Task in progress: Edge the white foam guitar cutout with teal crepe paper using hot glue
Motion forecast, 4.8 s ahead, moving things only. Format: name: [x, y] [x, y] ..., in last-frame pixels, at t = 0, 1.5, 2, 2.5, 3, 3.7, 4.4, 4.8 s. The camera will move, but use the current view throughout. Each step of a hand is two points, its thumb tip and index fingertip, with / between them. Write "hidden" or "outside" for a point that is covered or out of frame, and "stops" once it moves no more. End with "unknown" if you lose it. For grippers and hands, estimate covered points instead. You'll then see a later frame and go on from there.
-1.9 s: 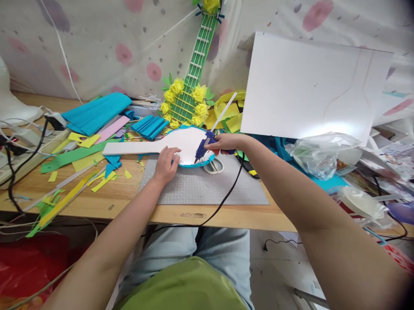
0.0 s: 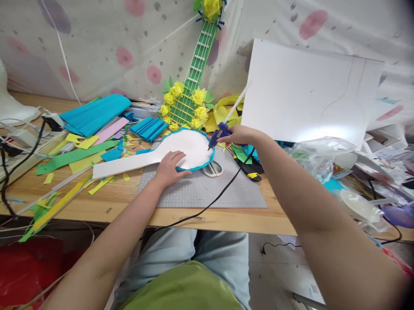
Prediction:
blue hot glue gun: [220, 133] [232, 152] stops
left hand: [189, 171]/[186, 156] [190, 171]/[190, 157] [191, 170]/[189, 155] [188, 167]/[191, 156] [187, 165]/[189, 155] [188, 168]/[188, 153] [190, 165]/[188, 151] [177, 161]/[182, 149]
right hand: [216, 143]/[225, 142] [193, 166]/[194, 165] [192, 166]/[195, 168] [193, 168]/[196, 167] [190, 170]/[193, 165] [196, 164]/[195, 163] [196, 161]/[197, 159] [204, 156]/[205, 152]

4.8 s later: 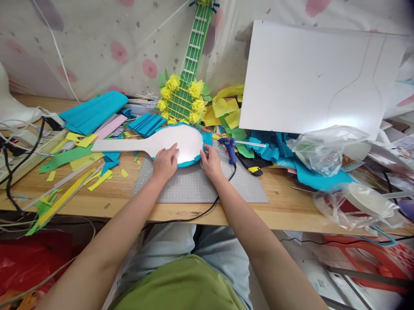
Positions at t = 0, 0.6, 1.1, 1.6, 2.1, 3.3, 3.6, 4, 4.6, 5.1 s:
white foam guitar cutout with teal crepe edging: [168, 141] [164, 141] [165, 142] [162, 141] stops
blue hot glue gun: [230, 146] [230, 146] [230, 146] [230, 146] [228, 144] [188, 142] [186, 141] [193, 138] [200, 134] [199, 133]
left hand: [173, 156]/[178, 144] [184, 161]/[183, 146] [189, 164]/[185, 148] [182, 160]/[184, 148] [179, 157]/[183, 147] [187, 166]/[179, 146] stops
right hand: [202, 151]/[203, 147] [193, 157]/[194, 155] [192, 160]/[196, 157] [220, 152]/[221, 152] [225, 149]/[229, 151] [188, 150]/[204, 152] [186, 152]/[204, 151] [192, 149]/[208, 146] [199, 146]/[211, 142] [198, 144]/[208, 141]

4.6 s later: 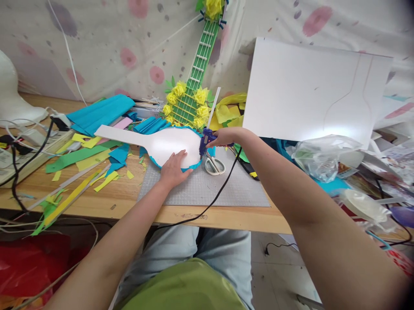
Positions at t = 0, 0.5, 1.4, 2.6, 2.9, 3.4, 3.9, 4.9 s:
blue hot glue gun: [207, 139] [207, 138] hidden [233, 153] stops

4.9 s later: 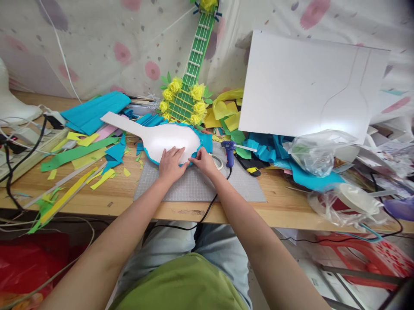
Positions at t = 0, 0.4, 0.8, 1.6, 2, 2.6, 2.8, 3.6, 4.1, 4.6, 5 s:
blue hot glue gun: [230, 150] [230, 150] [230, 150] [230, 150] [230, 150] [228, 148] [229, 144] [189, 145] [186, 143] [199, 141] [204, 138]
left hand: [187, 161]/[185, 148] [180, 156]/[182, 148] [184, 160]/[183, 148] [175, 159]/[182, 154] [167, 154]/[173, 152] [190, 160]/[183, 141] [181, 164]/[179, 140] [179, 168]/[168, 143] stops
right hand: [189, 159]/[198, 157] [188, 163]/[195, 159] [188, 163]/[195, 160] [179, 163]/[192, 158] [199, 159]/[200, 157] [221, 152]/[227, 154] [225, 149]/[227, 151] [186, 151]/[199, 154] [183, 153]/[196, 153] [195, 150]/[205, 149] [199, 146]/[207, 139]

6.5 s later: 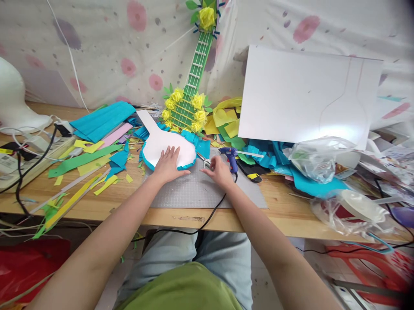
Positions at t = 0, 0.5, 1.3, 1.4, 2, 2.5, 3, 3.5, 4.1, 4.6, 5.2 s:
left hand: [188, 171]/[178, 148] [186, 168]/[178, 148] [182, 165]/[179, 149] [181, 164]/[178, 149] [178, 165]/[178, 150] [178, 166]/[178, 151] [178, 176]/[178, 152] [179, 170]/[176, 151] [181, 153]/[178, 152] [173, 148]/[171, 155] [175, 153]/[172, 159]
right hand: [203, 167]/[212, 164] [189, 166]/[199, 160] [185, 167]/[196, 161] [185, 166]/[196, 160] [182, 167]/[195, 161] [183, 161]/[195, 159] [181, 167]/[193, 160] [191, 167]/[199, 160] [189, 165]/[198, 161] [187, 165]/[196, 161] [185, 165]/[195, 160]

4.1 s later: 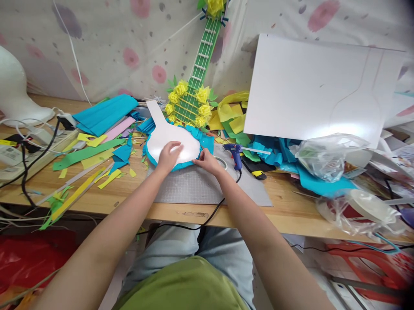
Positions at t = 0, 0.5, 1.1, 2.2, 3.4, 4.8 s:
left hand: [185, 148]/[182, 147] [177, 143]/[175, 150] [178, 148]/[176, 154] [191, 171]/[188, 147] [191, 170]/[188, 148] [175, 156]/[179, 152]

